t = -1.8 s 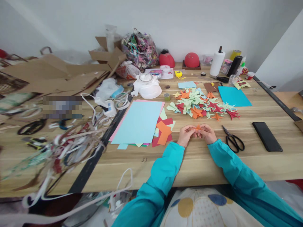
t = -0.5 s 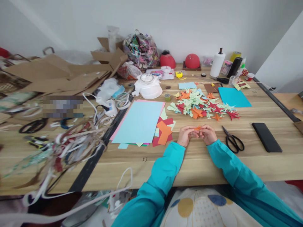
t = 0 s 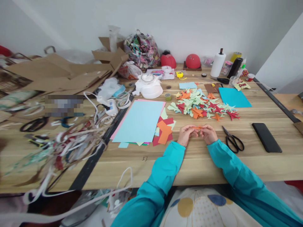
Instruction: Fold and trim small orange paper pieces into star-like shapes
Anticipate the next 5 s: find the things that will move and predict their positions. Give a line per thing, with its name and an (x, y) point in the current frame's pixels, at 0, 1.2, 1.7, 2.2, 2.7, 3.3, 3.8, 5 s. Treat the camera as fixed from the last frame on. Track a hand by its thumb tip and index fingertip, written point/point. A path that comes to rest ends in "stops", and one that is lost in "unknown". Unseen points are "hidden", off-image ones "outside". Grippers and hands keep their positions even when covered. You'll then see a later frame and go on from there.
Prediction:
left hand: (195, 129)/(196, 127) (194, 129)/(193, 121) (195, 127)/(193, 121) (199, 131)/(196, 126) (198, 130)/(196, 127) (199, 132)/(198, 129) (199, 133)/(198, 130) (199, 133)/(198, 135)

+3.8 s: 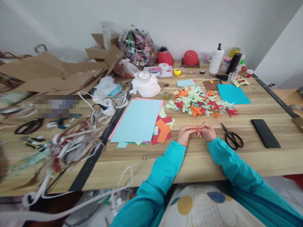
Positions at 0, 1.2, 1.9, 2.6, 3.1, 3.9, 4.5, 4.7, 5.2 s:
left hand: (197, 130)/(197, 128) (198, 131)/(197, 133) (197, 129)/(196, 132) (198, 130)/(196, 133) (193, 126)/(195, 130) (197, 129)/(196, 132) (197, 129)/(195, 132) (197, 130)/(196, 133) (196, 131)/(195, 134)
right hand: (199, 129)/(200, 129) (198, 131)/(198, 127) (198, 130)/(199, 131) (195, 131)/(197, 135) (197, 128)/(198, 136) (196, 130)/(197, 136) (196, 131)/(196, 136) stops

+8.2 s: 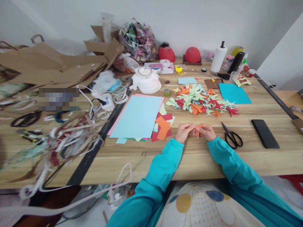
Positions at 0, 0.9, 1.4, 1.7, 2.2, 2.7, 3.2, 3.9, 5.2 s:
left hand: (196, 125)/(196, 130) (193, 123)/(193, 128) (198, 127)/(196, 130) (197, 127)/(195, 131) (195, 124)/(195, 130) (191, 122)/(192, 127) (196, 126)/(196, 127) (197, 128)/(196, 130) (200, 131)/(198, 133)
right hand: (197, 129)/(197, 131) (197, 128)/(198, 130) (197, 129)/(197, 131) (196, 129)/(197, 131) (197, 128)/(198, 130) (199, 126)/(198, 130) (198, 128)/(197, 130) (198, 129)/(197, 132) (198, 129)/(201, 136)

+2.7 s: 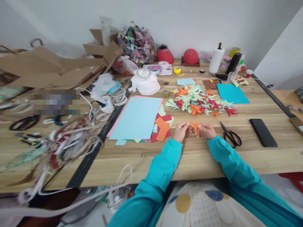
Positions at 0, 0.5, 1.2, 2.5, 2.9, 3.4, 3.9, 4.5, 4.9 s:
left hand: (190, 122)/(191, 127) (195, 126)/(195, 127) (196, 128)/(195, 130) (198, 131)/(197, 133) (199, 130)/(199, 132) (198, 131)/(196, 133) (198, 131)/(196, 133) (196, 128)/(193, 131) (197, 128)/(195, 132)
right hand: (198, 126)/(197, 130) (197, 128)/(196, 130) (197, 129)/(197, 132) (197, 129)/(200, 136) (198, 126)/(200, 135) (194, 133)/(196, 138) (195, 132)/(198, 137) (200, 123)/(200, 135) (197, 127)/(199, 136)

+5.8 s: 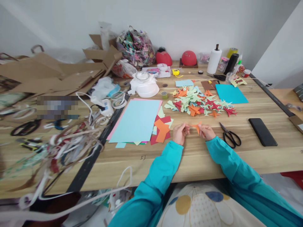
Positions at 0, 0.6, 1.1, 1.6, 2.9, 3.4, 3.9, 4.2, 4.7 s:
left hand: (186, 122)/(189, 127) (195, 128)/(198, 129) (193, 127)/(191, 127) (195, 129)/(193, 126) (195, 129)/(193, 127) (196, 131)/(195, 130) stops
right hand: (198, 124)/(200, 134) (202, 124)/(198, 136) (202, 124)/(201, 134) (195, 129)/(197, 128) (197, 130)/(198, 128) (196, 131)/(198, 131) (197, 132)/(195, 132) stops

